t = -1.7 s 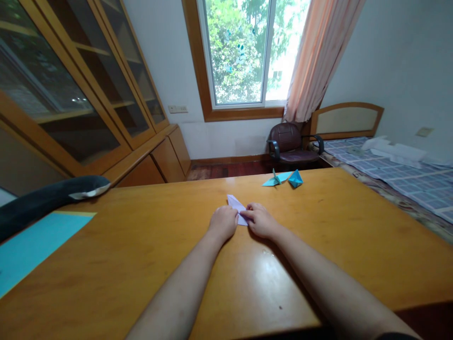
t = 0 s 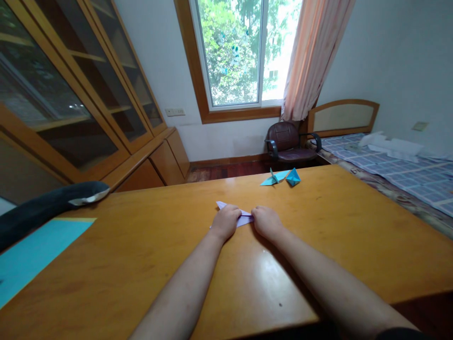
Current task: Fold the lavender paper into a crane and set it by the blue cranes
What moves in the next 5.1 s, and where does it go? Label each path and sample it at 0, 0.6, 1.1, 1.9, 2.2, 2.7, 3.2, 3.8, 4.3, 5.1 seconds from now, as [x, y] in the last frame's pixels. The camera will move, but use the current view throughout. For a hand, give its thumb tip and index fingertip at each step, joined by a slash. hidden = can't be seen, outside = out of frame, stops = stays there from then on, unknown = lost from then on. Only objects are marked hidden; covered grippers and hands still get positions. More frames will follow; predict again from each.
right hand: [257, 217]/[254, 220] [254, 218]/[251, 221] [252, 218]/[250, 220] [244, 220]/[238, 215] [245, 222]/[235, 212] [245, 223]/[234, 214] [245, 222]/[235, 214] [245, 222]/[234, 215] [245, 222]/[234, 216] [251, 215]/[246, 219]

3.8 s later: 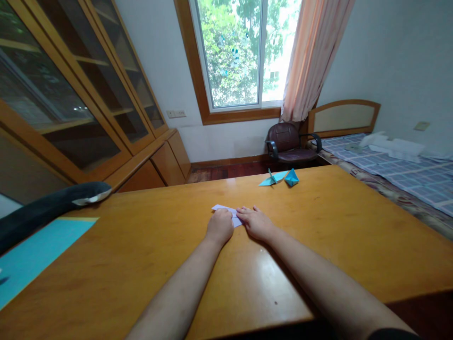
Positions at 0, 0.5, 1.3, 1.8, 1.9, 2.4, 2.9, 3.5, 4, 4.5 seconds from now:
right hand: [243, 222]/[233, 215] [243, 222]/[233, 216] [249, 215]/[245, 219] [244, 219]/[241, 220] [243, 219]/[240, 221] [246, 219]/[240, 221] [243, 221]/[242, 225] stops

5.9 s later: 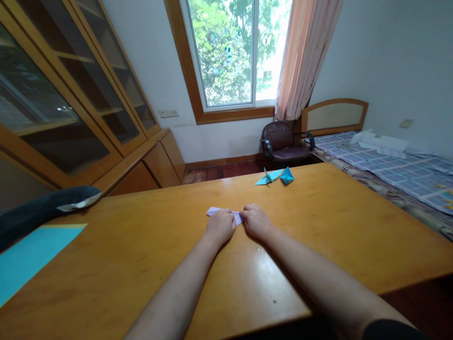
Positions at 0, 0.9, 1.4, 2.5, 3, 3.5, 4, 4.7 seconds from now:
lavender origami paper: [235, 217] [237, 217] [236, 217] [234, 217] [228, 221] [223, 223] [224, 227] [224, 213]
left hand: [234, 218]/[232, 223] [234, 219]/[232, 223] [234, 219]/[232, 223] [234, 218]/[232, 222] [222, 207]/[223, 205] [228, 210]/[228, 211] [231, 218]/[230, 215] [236, 224]/[236, 227]
right hand: [244, 218]/[242, 221] [259, 217]/[255, 221] [245, 219]/[243, 222] [241, 220]/[238, 221] stops

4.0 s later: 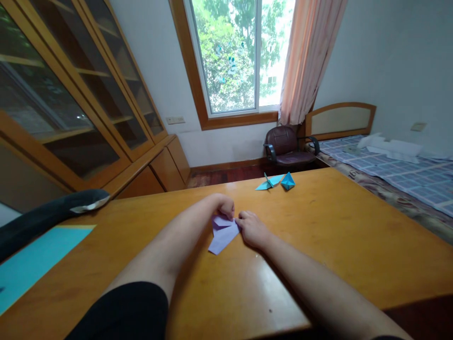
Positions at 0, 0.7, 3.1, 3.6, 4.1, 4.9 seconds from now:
lavender origami paper: [224, 232] [224, 218] [245, 210] [245, 210] [246, 211] [239, 208]
left hand: [231, 223]/[230, 220] [235, 229]/[236, 232] unknown
right hand: [238, 227]/[236, 227] [240, 224]/[240, 227] [256, 215]/[248, 206] [254, 213]/[249, 206] [255, 214]/[250, 206] [241, 216]/[237, 214]

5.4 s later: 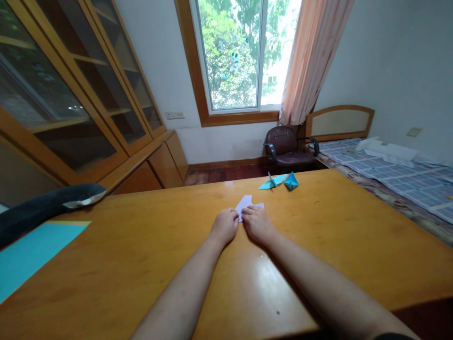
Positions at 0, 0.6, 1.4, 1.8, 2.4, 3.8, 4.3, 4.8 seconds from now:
left hand: [238, 218]/[240, 221] [238, 221]/[239, 226] [244, 225]/[247, 216] [245, 227]/[245, 216] [245, 227]/[245, 217] [240, 223]/[240, 224] [236, 221]/[237, 225] [235, 217]/[234, 222]
right hand: [244, 220]/[242, 221] [248, 219]/[245, 221] [248, 225]/[243, 213] [246, 231]/[243, 216] [251, 217]/[251, 205] [246, 223]/[245, 225] [245, 222]/[245, 224] [248, 216]/[247, 219]

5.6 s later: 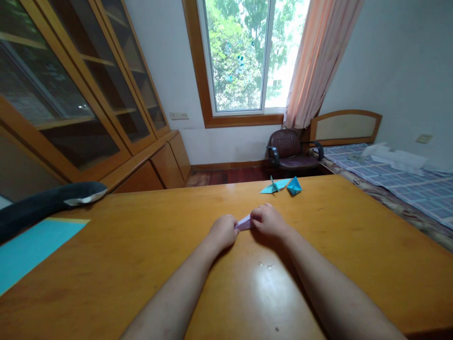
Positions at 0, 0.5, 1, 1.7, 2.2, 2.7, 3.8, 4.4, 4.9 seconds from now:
lavender origami paper: [245, 223] [244, 229] [247, 219] [253, 214] [252, 222] [239, 210] [228, 209] [216, 209] [220, 210]
left hand: [236, 231]/[237, 232] [234, 238]/[240, 234] [243, 229]/[241, 229] [257, 224]/[254, 228] [257, 226]/[253, 233] [240, 211]/[239, 219] [239, 212]/[234, 213] [223, 205]/[218, 207] [231, 209]/[227, 209]
right hand: [253, 220]/[253, 223] [254, 223]/[250, 223] [254, 212]/[254, 201] [244, 215]/[247, 217] [248, 209]/[248, 211] [238, 220]/[243, 228] [234, 227]/[242, 233] [238, 228]/[241, 237] [235, 224]/[239, 232]

